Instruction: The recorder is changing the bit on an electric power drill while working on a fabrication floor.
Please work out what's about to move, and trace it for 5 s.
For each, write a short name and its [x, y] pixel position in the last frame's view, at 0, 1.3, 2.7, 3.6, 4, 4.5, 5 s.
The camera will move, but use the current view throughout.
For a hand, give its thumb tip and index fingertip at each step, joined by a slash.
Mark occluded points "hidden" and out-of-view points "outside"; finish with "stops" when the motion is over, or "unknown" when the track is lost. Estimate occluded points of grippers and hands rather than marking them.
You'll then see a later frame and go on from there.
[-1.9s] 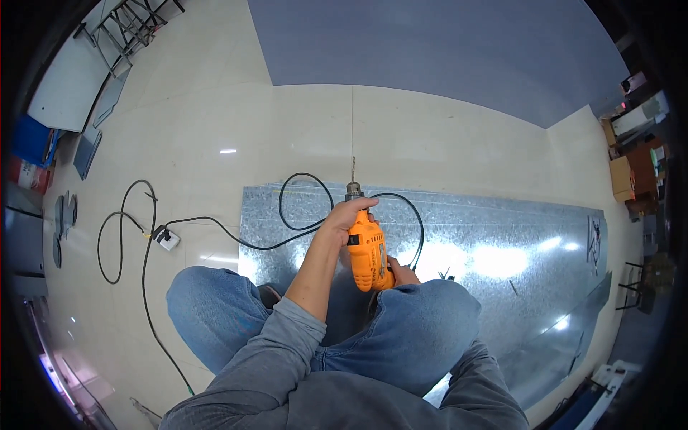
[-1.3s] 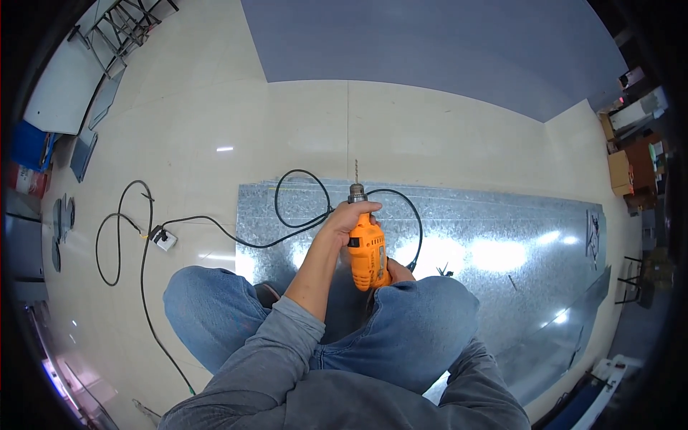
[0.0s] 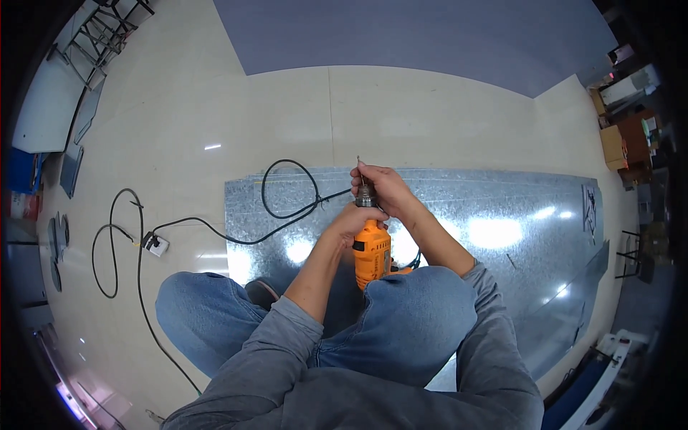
orange corded power drill: [371, 245] [377, 261] [376, 265] [388, 263] [364, 246] [371, 246] [371, 241]
black chuck key: [442, 255] [442, 255] [442, 255] [442, 255] [444, 256] [445, 257] [462, 249]
left hand: [387, 216]/[384, 215] [387, 242]/[378, 237] [389, 243]/[365, 219] [403, 265]/[393, 247] [375, 228]/[371, 225] [382, 231]/[377, 227] [384, 236]/[378, 230]
right hand: [364, 162]/[356, 174] [374, 192]/[364, 200] [373, 231]/[378, 221] [386, 228]/[380, 226] [431, 239]/[434, 233] [435, 264]/[438, 260] [448, 254]/[449, 252]

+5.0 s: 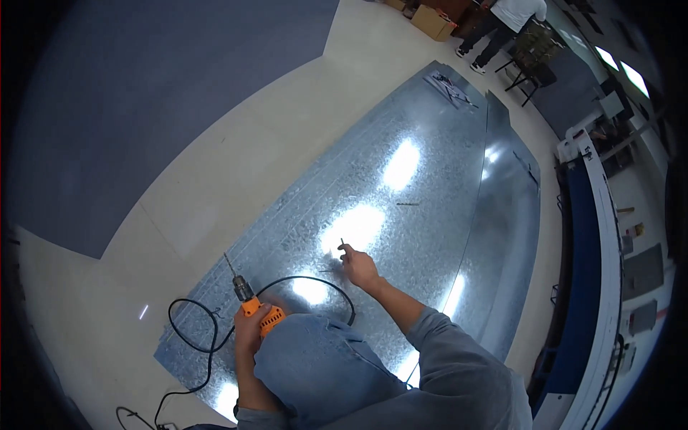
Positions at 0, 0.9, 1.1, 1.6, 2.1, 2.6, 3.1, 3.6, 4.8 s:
orange corded power drill: [263, 317] [272, 321] [272, 322] [275, 321] [273, 319] [274, 320] [276, 323] [279, 321] [272, 323]
black chuck key: [344, 248] [255, 277] [256, 281] [260, 280] [260, 276] [258, 279] [273, 277] hidden [331, 254]
left hand: [267, 306]/[262, 303] [276, 312]/[270, 303] [275, 313]/[270, 303] [280, 311]/[272, 301] [280, 310]/[272, 305] [281, 309]/[274, 305] [279, 308]/[275, 305] [283, 309]/[277, 306] [261, 302]/[259, 301]
right hand: [342, 259]/[343, 254] [258, 266]/[261, 273] [260, 270]/[261, 277] [260, 269]/[264, 281] [259, 282]/[266, 283] [272, 282]/[256, 273] [278, 278]/[274, 276] [241, 270]/[249, 272] [333, 259]/[331, 245]

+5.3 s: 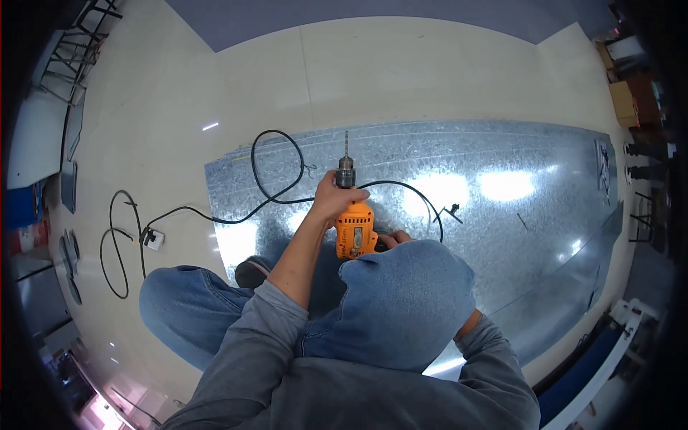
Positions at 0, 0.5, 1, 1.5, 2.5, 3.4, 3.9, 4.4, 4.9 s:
orange corded power drill: [354, 220] [343, 212] [336, 211] [337, 211] [338, 221] [340, 216] [343, 219] [349, 221] [352, 219]
black chuck key: [453, 212] [453, 212] [453, 212] [453, 212] [452, 214] [453, 204] [472, 203] [356, 181] [356, 177]
left hand: [363, 191]/[346, 176] [343, 172]/[328, 165] [334, 159]/[325, 164] [337, 164]/[327, 168] [347, 182]/[341, 190] [352, 182]/[344, 185] [354, 186]/[346, 188] [360, 195]/[355, 193] [364, 195]/[360, 191]
right hand: [378, 256]/[382, 237] [374, 255]/[379, 221] [371, 250]/[373, 220] [372, 252]/[375, 227] [450, 220]/[454, 209] [449, 206]/[454, 205] [464, 197]/[466, 197] [369, 184]/[367, 175] [364, 182]/[364, 175]

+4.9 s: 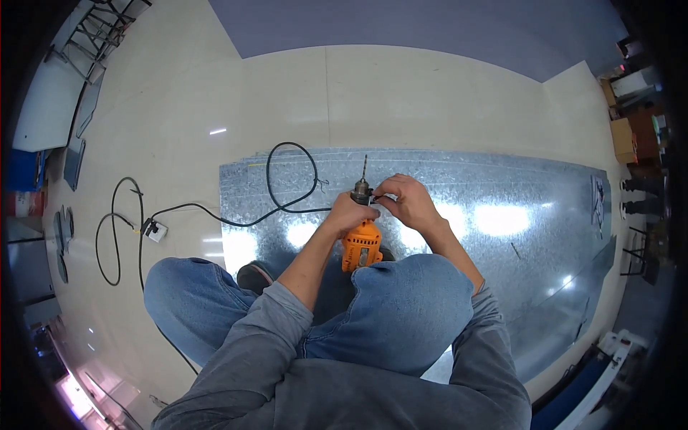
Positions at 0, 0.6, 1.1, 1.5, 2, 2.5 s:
orange corded power drill: [361, 235] [383, 235] [394, 239] [396, 238] [415, 229] [416, 233]
black chuck key: [374, 196] [401, 199] [414, 206] hidden hidden hidden
left hand: [375, 214]/[371, 210] [397, 236]/[387, 216] [408, 248]/[394, 219] [412, 249]/[395, 222] [423, 243]/[410, 230] [427, 250]/[421, 231]
right hand: [378, 201]/[379, 195] [406, 179]/[402, 199] [423, 187]/[414, 209] [430, 190]/[420, 208] [439, 193]/[437, 208] [435, 199]/[439, 219]

